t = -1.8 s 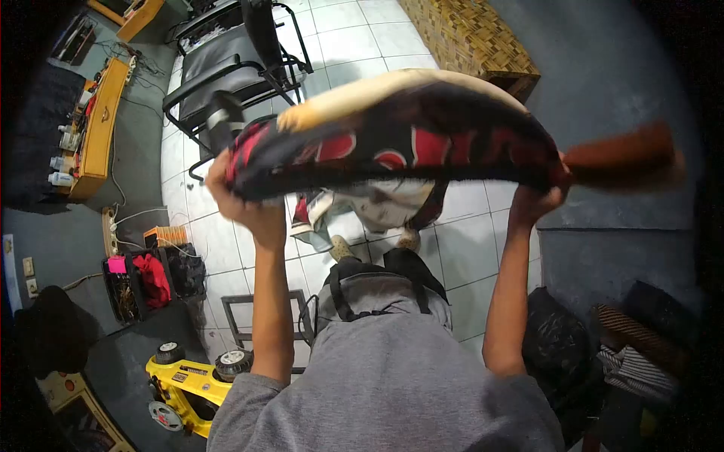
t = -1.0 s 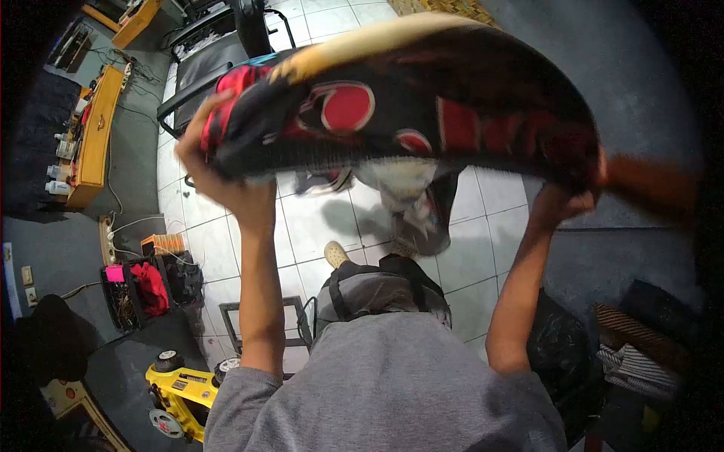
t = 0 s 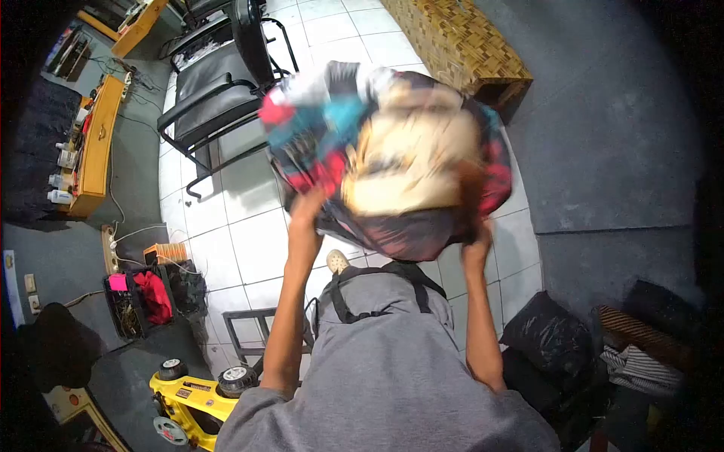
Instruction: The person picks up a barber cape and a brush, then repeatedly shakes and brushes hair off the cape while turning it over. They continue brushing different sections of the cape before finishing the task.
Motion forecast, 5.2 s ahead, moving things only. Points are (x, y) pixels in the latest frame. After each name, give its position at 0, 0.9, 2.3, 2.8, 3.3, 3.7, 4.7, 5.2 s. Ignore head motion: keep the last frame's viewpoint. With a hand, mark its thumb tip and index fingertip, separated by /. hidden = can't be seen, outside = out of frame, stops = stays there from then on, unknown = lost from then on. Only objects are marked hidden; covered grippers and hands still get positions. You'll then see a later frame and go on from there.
patterned barber cape: (390, 158) (386, 252) (402, 231) (409, 244) (431, 215) (381, 196) (370, 193) (413, 158)
wooden brush: (471, 198) (480, 234) (366, 221) (353, 255) (417, 187) (403, 230) (426, 241) (397, 214)
left hand: (316, 223)/(322, 207) (316, 277)/(329, 261) (353, 246)/(339, 232) (371, 254)/(372, 261) (420, 184)/(415, 181) (289, 215)/(239, 171) (292, 143)/(271, 100) (401, 126)/(359, 76)
right hand: (472, 237)/(475, 221) (481, 279)/(487, 271) (395, 259)/(397, 249) (389, 284)/(391, 265) (443, 232)/(436, 237) (423, 248)/(425, 247) (437, 251)/(439, 252) (414, 231)/(406, 231)

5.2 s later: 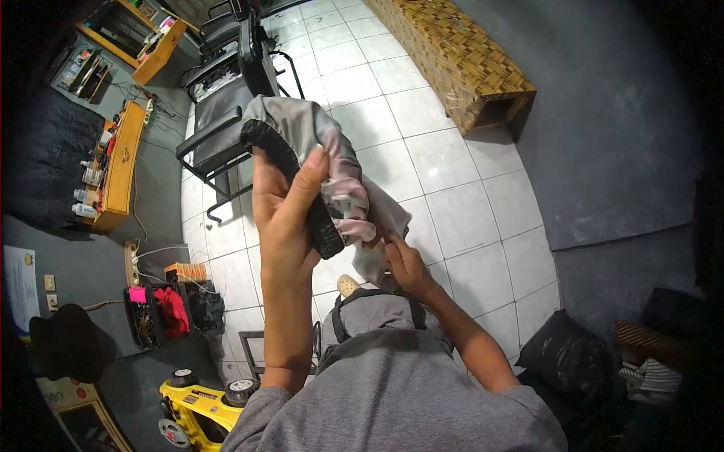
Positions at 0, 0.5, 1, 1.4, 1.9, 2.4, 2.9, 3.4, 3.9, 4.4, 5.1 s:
patterned barber cape: (337, 181) (377, 176) (364, 183) (375, 176) (232, 222) (237, 216) (209, 234) (208, 225) (268, 238) (329, 255) (364, 293)
wooden brush: (380, 235) (440, 208) (418, 257) (458, 182) (413, 281) (360, 161) (396, 262) (393, 240) (388, 209) (361, 213) (358, 224)
left hand: (315, 156)/(291, 119) (344, 138)/(310, 119) (296, 219)/(287, 173) (352, 194)/(297, 155) (158, 257)/(150, 216) (237, 238)/(204, 191) (184, 256)/(163, 219) (197, 262)/(160, 213) (278, 253)/(249, 229) (302, 254)/(309, 252) (358, 311)/(364, 288)
right hand: (395, 250)/(390, 251) (452, 245)/(448, 252) (438, 271)/(440, 273) (459, 228)/(449, 236) (422, 286)/(428, 287) (351, 258)/(356, 247) (408, 280)/(411, 278) (360, 276)/(360, 271) (380, 268)/(392, 250) (354, 284)/(362, 276) (390, 300)/(389, 296)

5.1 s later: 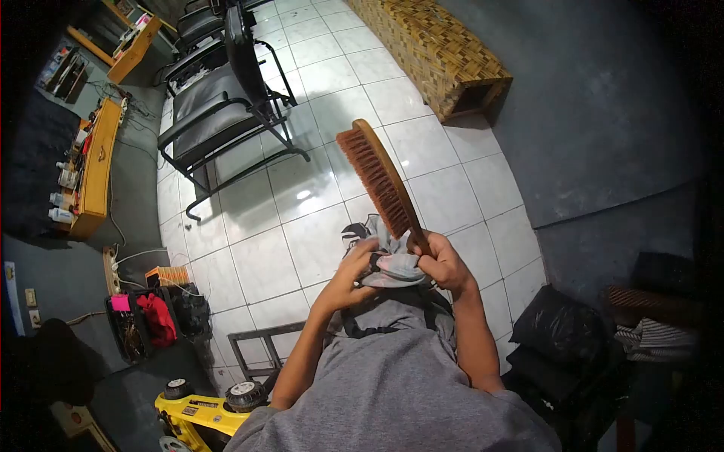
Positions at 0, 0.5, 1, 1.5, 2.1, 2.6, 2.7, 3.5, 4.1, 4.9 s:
patterned barber cape: (387, 258) (416, 239) (420, 178) (390, 175) (321, 187) (336, 185) (303, 176) (339, 173) (393, 118) (384, 171)
wooden brush: (382, 183) (468, 147) (452, 145) (434, 144) (413, 242) hidden hidden hidden (384, 202) (385, 208)
left hand: (377, 282)/(382, 256) (402, 227)/(404, 223) (431, 107)/(444, 109) (389, 137)/(370, 84) (282, 133)/(277, 81) (338, 131)/(303, 69) (276, 130)/(247, 70) (298, 129)/(254, 66) (370, 240)/(327, 66) (400, 126)/(342, 69)
right hand: (421, 258)/(419, 254) (474, 204)/(477, 202) (401, 255)/(400, 250) (438, 201)/(424, 218) (424, 252)/(430, 260) (380, 254)/(380, 243) (405, 270)/(413, 269) (409, 269)/(411, 266) (390, 229)/(390, 228) (399, 237)/(401, 225)

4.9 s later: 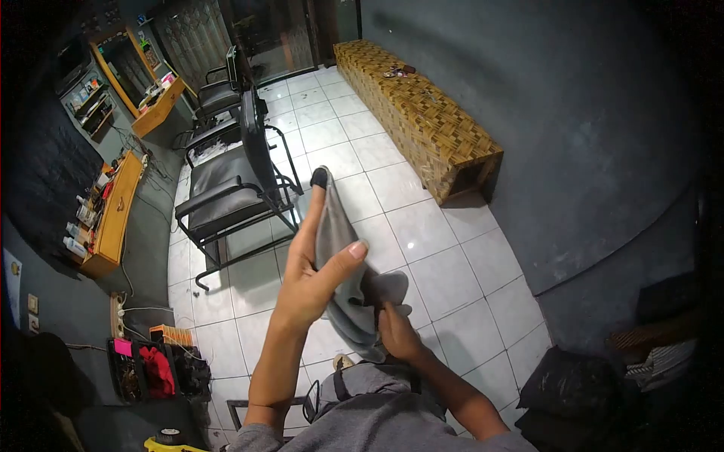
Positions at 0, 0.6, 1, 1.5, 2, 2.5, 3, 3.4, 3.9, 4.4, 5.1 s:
patterned barber cape: (351, 277) (376, 272) (294, 246) (336, 247) (305, 276) (298, 291) (365, 304) (379, 305) (338, 229) (380, 217) (410, 192)
wooden brush: (372, 296) (420, 228) (387, 328) (366, 244) (421, 330) (404, 297) (370, 231) (359, 236) (396, 332) (415, 253) (464, 244)
left hand: (357, 248)/(324, 195) (343, 241)/(345, 205) (203, 218)/(216, 164) (271, 212)/(265, 159) (193, 221)/(208, 195) (271, 242)/(253, 205) (339, 284)/(333, 285) (370, 290)/(363, 276) (289, 211)/(306, 198) (337, 192)/(327, 192) (366, 159)/(363, 159)
right hand: (384, 321)/(386, 310) (422, 289)/(417, 294) (401, 341)/(402, 337) (392, 299)/(383, 301) (424, 334)/(430, 336) (352, 345)/(351, 316) (373, 308)/(386, 290) (369, 316)/(388, 288) (396, 360)/(406, 344) (431, 302)/(426, 309) (472, 283)/(462, 295)

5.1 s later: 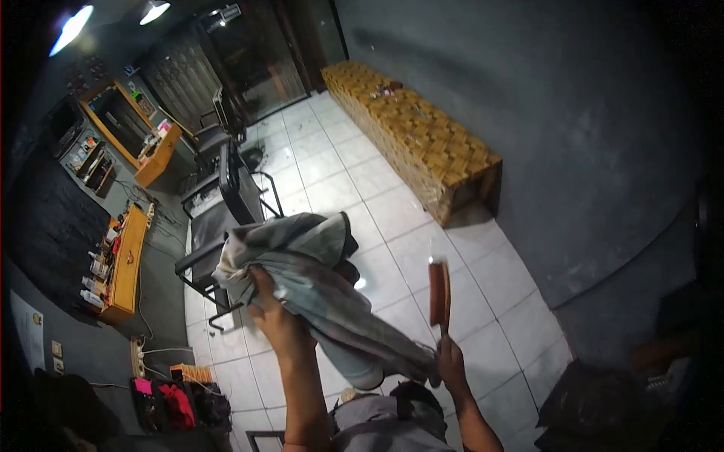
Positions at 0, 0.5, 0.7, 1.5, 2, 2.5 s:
patterned barber cape: (315, 292) (318, 273) (305, 287) (305, 316) (304, 293) (298, 318)
wooden brush: (439, 296) (418, 347) (448, 374) (433, 357) (366, 330) (411, 311)
left hand: (251, 274)/(266, 260) (242, 291)/(260, 263) (228, 288)/(240, 262) (253, 317)/(247, 290) (243, 305)/(237, 283) (254, 315)/(218, 297)
right hand: (447, 339)/(438, 351) (433, 371)/(433, 366) (448, 387)/(455, 389) (436, 367)/(439, 375) (396, 346)/(395, 349) (420, 341)/(415, 351)

